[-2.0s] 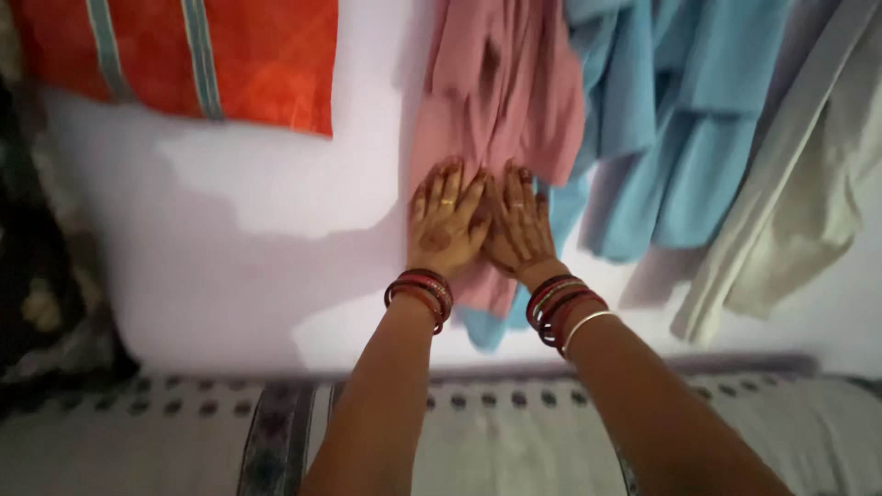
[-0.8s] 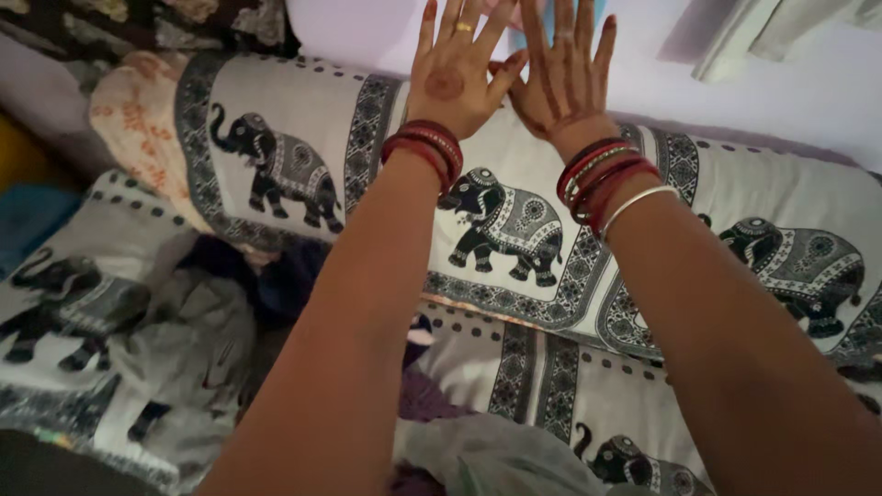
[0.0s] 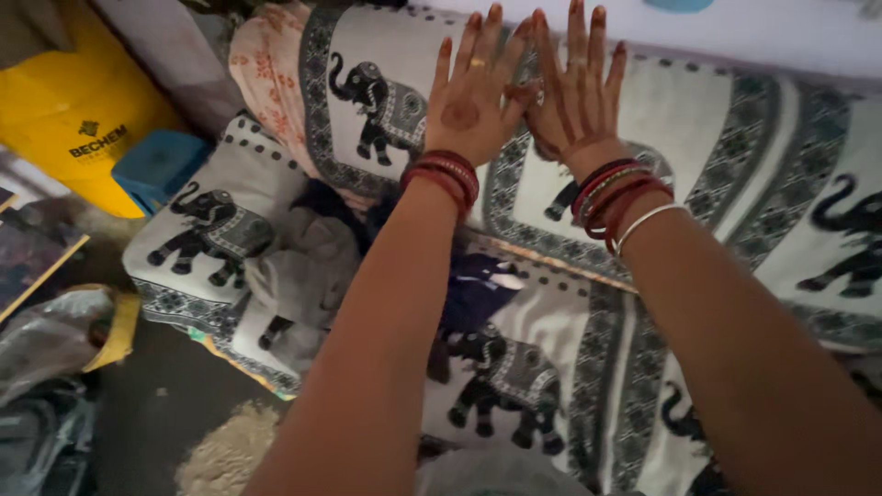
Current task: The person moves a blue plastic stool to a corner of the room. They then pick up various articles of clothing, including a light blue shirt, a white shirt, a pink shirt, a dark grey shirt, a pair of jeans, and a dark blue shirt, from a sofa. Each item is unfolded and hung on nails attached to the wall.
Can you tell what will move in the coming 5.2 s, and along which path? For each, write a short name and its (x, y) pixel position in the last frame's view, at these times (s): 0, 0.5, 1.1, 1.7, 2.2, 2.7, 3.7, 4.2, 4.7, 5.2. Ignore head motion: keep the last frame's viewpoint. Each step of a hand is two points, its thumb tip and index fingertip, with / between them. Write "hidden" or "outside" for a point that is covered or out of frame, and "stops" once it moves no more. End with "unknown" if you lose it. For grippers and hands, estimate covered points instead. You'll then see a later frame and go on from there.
dark grey shirt: hidden (389, 337) (403, 365) (403, 321) (459, 261) (405, 228) (691, 178) (774, 144) (826, 67) outside
left hand: (525, 82)/(526, 20) (413, 223)/(414, 193) (402, 330)/(411, 315) (408, 281)/(402, 279) (506, 165)/(512, 176) (591, 44)/(598, 52) outside outside unknown
right hand: (514, 86)/(542, 13) (421, 226)/(425, 185) (428, 362)/(434, 337) (435, 282)/(437, 288) (488, 196)/(481, 193) (545, 154)/(548, 127) outside outside unknown

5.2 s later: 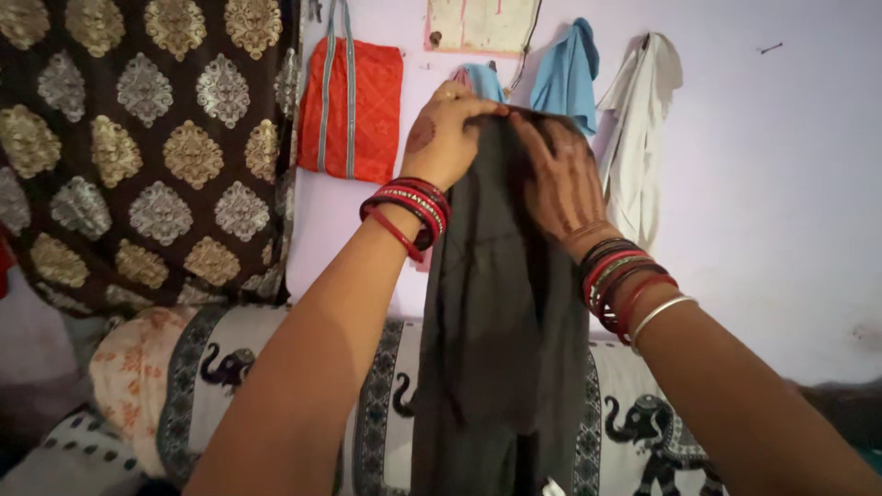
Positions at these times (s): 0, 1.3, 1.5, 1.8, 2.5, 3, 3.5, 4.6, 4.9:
dark grey shirt: (499, 310) (459, 174) (470, 180) (472, 196) (403, 300) stops
left hand: (475, 126)/(496, 114) (461, 78)/(465, 71) (467, 83)/(469, 80) (467, 99)/(469, 100) (471, 215)/(468, 198) (471, 229)/(468, 211) (480, 196)/(478, 171) (335, 363)/(336, 334) (277, 447)/(281, 411)
right hand: (535, 174)/(520, 120) (490, 119)/(483, 75) (495, 118)/(490, 76) (489, 132)/(491, 100) (475, 211)/(475, 187) (475, 233)/(474, 208) (487, 206)/(494, 170) (346, 370)/(343, 324) (291, 445)/(289, 401)

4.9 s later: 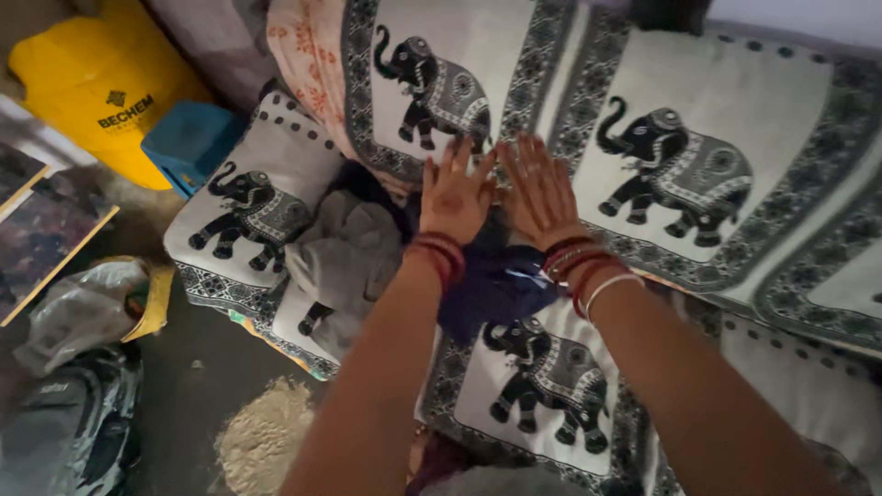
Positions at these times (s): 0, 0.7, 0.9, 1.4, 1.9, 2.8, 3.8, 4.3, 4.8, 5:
grey jeans: (345, 262) (345, 262) (355, 273) (358, 267) (355, 246) (755, 280) outside (534, 220) (454, 214) (426, 212)
left hand: (488, 189)/(492, 151) (421, 297)/(420, 274) (422, 311)/(420, 292) (406, 284)/(398, 284) (390, 174)/(398, 175) (787, 56)/(859, 4) outside outside unknown
right hand: (501, 190)/(503, 142) (434, 303)/(430, 271) (434, 316)/(435, 283) (439, 303)/(448, 285) (427, 172)/(422, 181) unknown

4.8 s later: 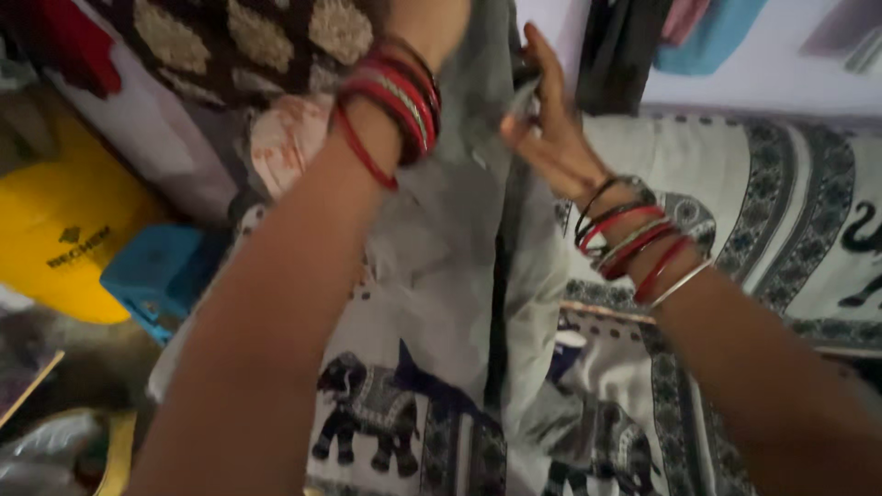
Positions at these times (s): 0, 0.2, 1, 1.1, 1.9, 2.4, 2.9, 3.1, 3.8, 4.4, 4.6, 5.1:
grey jeans: (490, 247) (470, 248) (592, 137) (615, 113) (632, 7) outside outside outside outside outside outside outside
right hand: (497, 129)/(535, 31) (467, 165)/(543, 37) outside outside outside outside outside outside outside outside outside outside

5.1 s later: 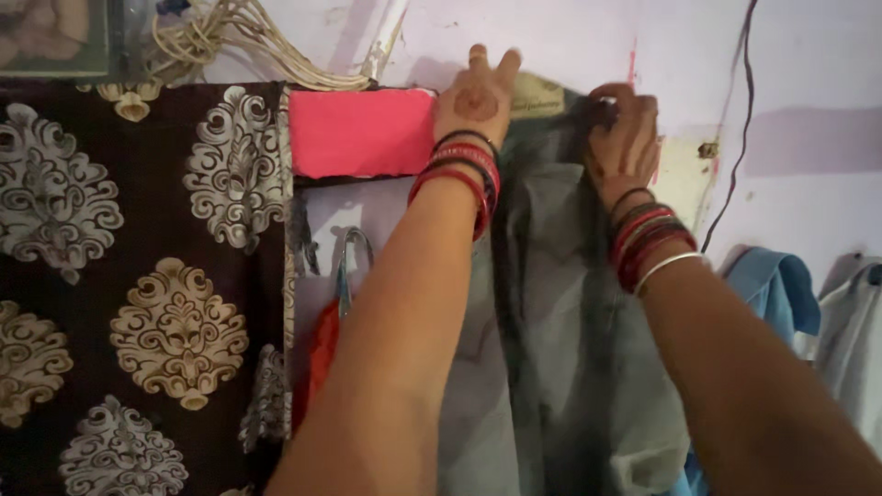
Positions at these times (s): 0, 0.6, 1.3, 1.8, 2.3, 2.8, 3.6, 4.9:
grey jeans: (558, 303) (523, 370) stops
left hand: (500, 82)/(514, 59) (511, 244)/(511, 214) (540, 397)/(502, 354) (523, 457)/(498, 401) outside/(528, 440) outside outside outside
right hand: (607, 114)/(600, 97) (568, 238)/(590, 208) (561, 456)/(572, 423) outside/(567, 477) outside/(576, 493) outside outside outside

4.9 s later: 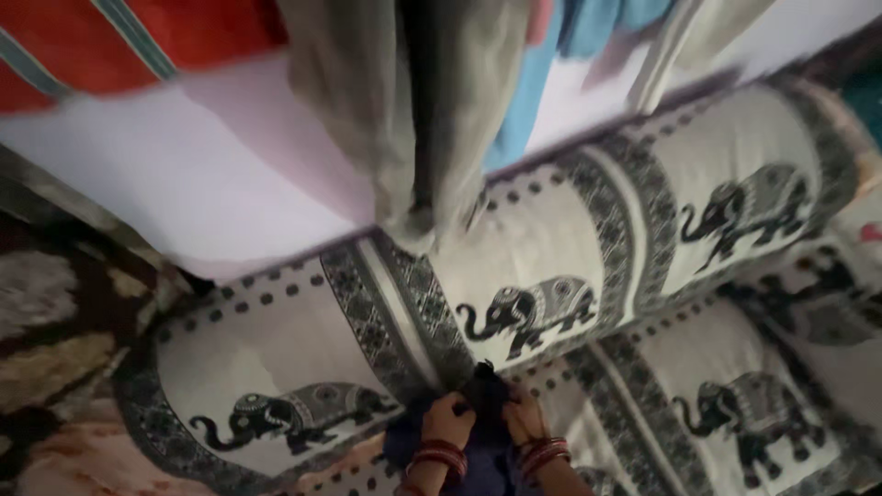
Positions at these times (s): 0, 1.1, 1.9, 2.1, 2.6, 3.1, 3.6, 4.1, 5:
dark blue shirt: (475, 434) outside outside outside hidden hidden hidden hidden hidden
left hand: (471, 411)/(464, 401) outside outside outside unknown
right hand: (507, 404)/(506, 387) outside outside outside unknown

